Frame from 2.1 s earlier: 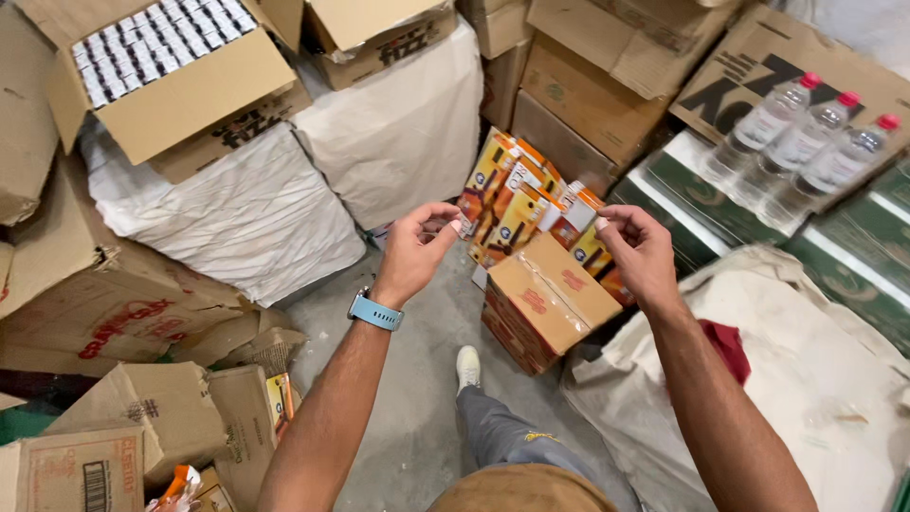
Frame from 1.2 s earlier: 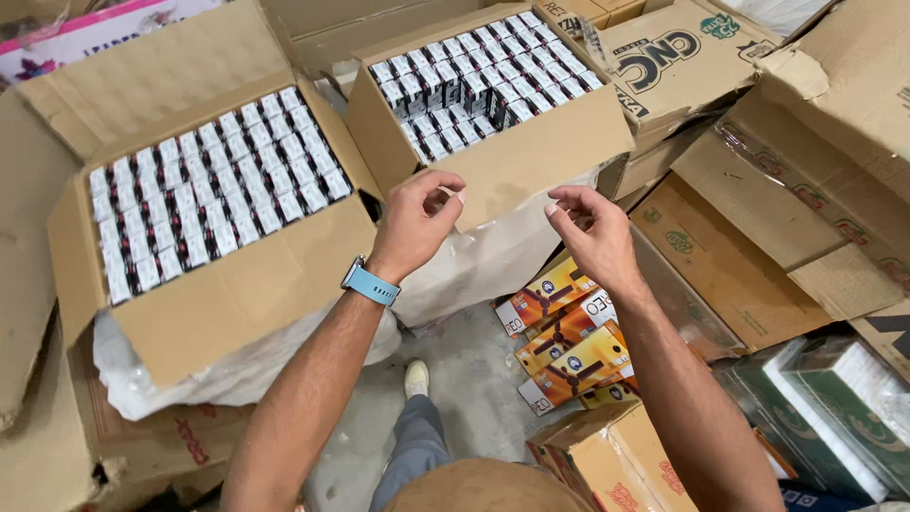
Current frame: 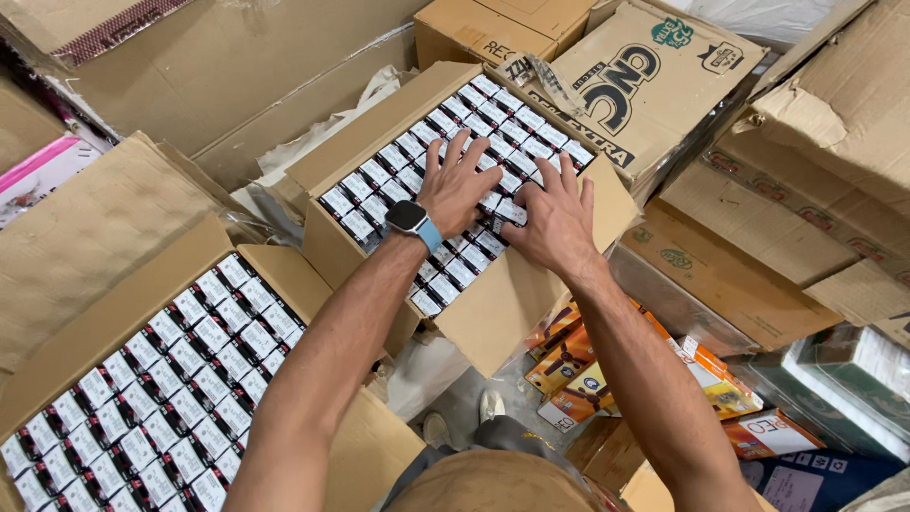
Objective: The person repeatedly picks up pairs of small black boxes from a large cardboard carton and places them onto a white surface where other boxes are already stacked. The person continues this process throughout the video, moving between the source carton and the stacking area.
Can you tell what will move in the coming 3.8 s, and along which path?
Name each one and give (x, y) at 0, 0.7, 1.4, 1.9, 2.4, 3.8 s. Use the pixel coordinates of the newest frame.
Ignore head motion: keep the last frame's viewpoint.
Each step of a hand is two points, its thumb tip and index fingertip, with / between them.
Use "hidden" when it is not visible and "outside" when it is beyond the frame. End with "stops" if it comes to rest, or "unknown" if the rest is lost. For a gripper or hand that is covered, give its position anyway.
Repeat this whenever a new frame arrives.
small black Appy drink box: (491, 201) (502, 234) outside outside outside outside
small black Appy drink box: (510, 212) (571, 223) outside outside outside outside
left hand: (474, 201)/(488, 187) (514, 195)/(482, 189) outside/(714, 499) outside outside outside
right hand: (505, 231)/(519, 211) (572, 211)/(571, 187) outside outside outside outside

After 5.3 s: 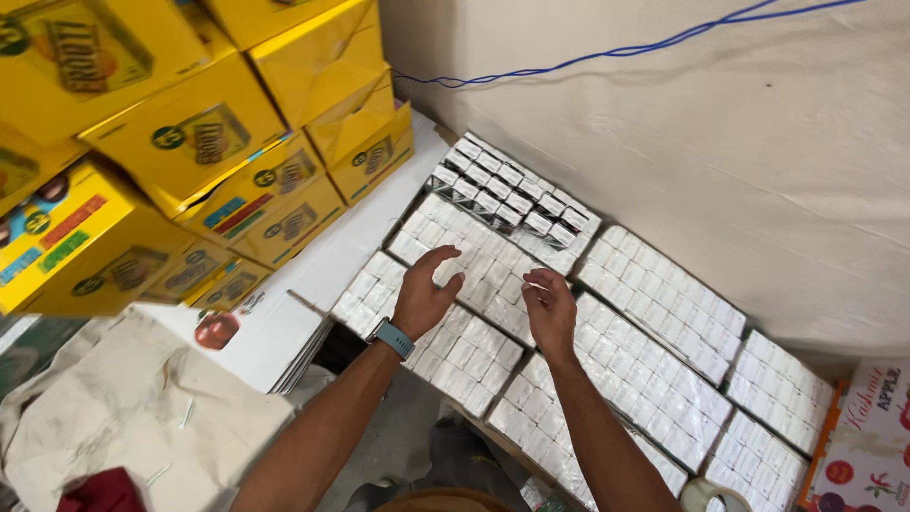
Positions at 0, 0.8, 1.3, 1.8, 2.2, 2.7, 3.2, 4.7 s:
left hand: (459, 273)/(459, 250) outside outside outside unknown
right hand: (528, 287)/(534, 272) outside outside outside outside outside outside outside

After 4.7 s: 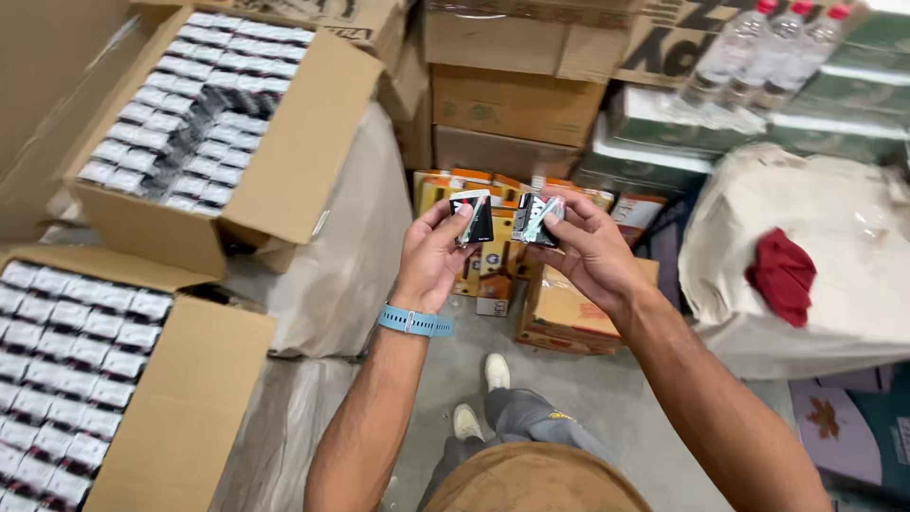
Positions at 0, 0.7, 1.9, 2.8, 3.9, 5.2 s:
small black Appy drink box: (472, 218) outside outside outside hidden hidden
small black Appy drink box: (536, 219) outside outside outside hidden hidden
left hand: (470, 210)/(465, 200) outside outside outside outside (501, 358)/(464, 330)
right hand: (547, 222)/(542, 190) outside outside outside outside (536, 273)/(518, 248)

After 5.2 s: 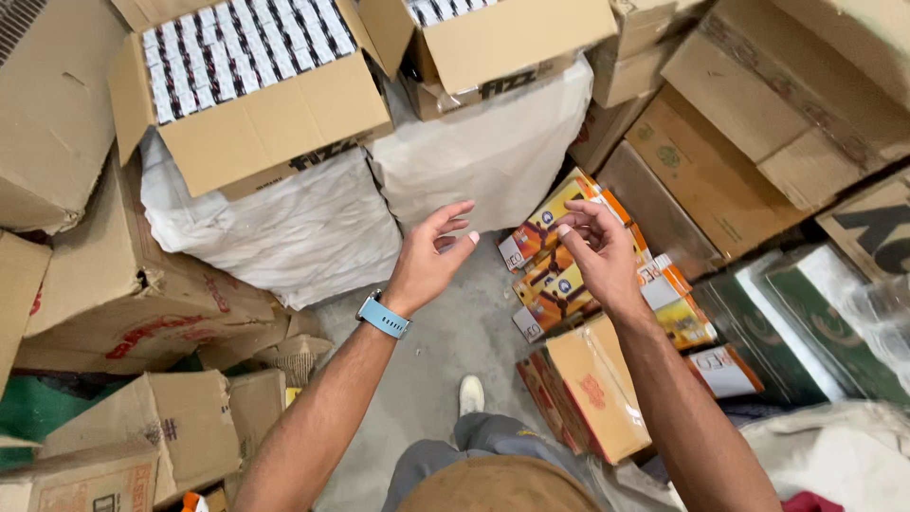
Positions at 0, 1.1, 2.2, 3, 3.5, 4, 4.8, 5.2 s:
small black Appy drink box: hidden outside outside (597, 308) outside outside outside outside
small black Appy drink box: hidden outside outside (651, 364) outside outside outside outside
left hand: (474, 240)/(472, 202) outside outside (575, 325)/(623, 285) outside outside outside outside
right hand: (561, 230)/(567, 202) outside outside (618, 380)/(683, 346) outside outside outside outside

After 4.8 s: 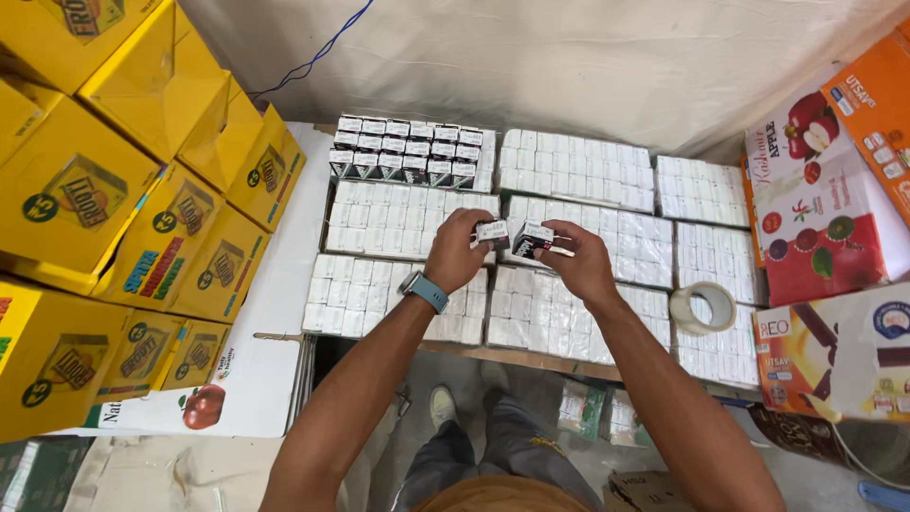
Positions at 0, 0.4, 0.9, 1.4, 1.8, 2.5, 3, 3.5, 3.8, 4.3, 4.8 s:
small black Appy drink box: (492, 235) (504, 139) (498, 150) (494, 153) (487, 147) hidden hidden hidden hidden hidden hidden
small black Appy drink box: (533, 242) (512, 171) (499, 162) (497, 160) (488, 157) hidden hidden hidden hidden hidden hidden
left hand: (489, 241)/(490, 214) (496, 146)/(503, 123) (482, 151)/(495, 143) (481, 150)/(490, 147) (477, 145)/(485, 132) (370, 283)/(360, 251) outside outside outside outside unknown
right hand: (537, 256)/(545, 225) (519, 182)/(519, 159) (504, 177)/(503, 155) (494, 172)/(505, 150) (498, 178)/(507, 147) (446, 215)/(438, 200) outside outside outside unknown

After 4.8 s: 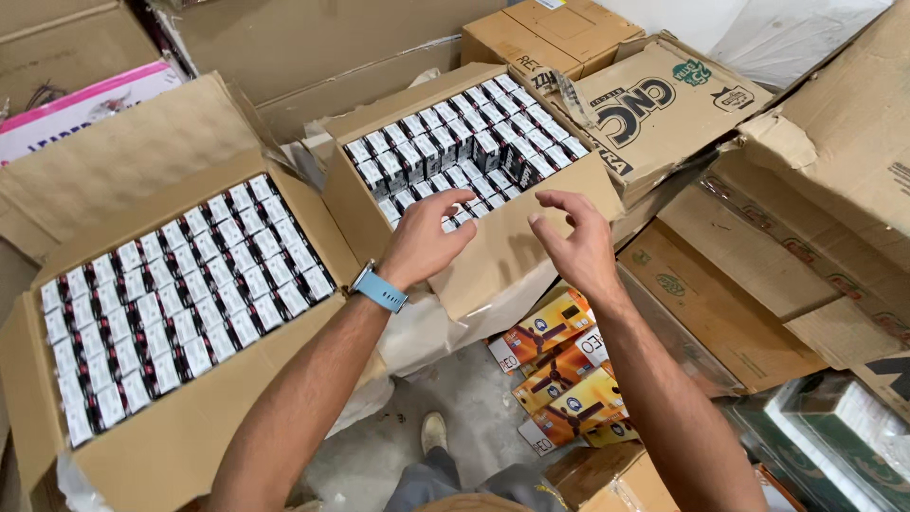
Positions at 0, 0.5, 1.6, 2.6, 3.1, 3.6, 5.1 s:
small black Appy drink box: hidden hidden (479, 135) (687, 436) outside outside hidden
small black Appy drink box: hidden hidden (504, 108) outside outside hidden hidden
left hand: (474, 225)/(474, 196) (488, 157)/(477, 130) (498, 146)/(472, 119) (707, 443)/(707, 418) outside unknown
right hand: (533, 219)/(538, 194) (503, 159)/(517, 135) (505, 127)/(517, 102) outside/(761, 496) outside unknown

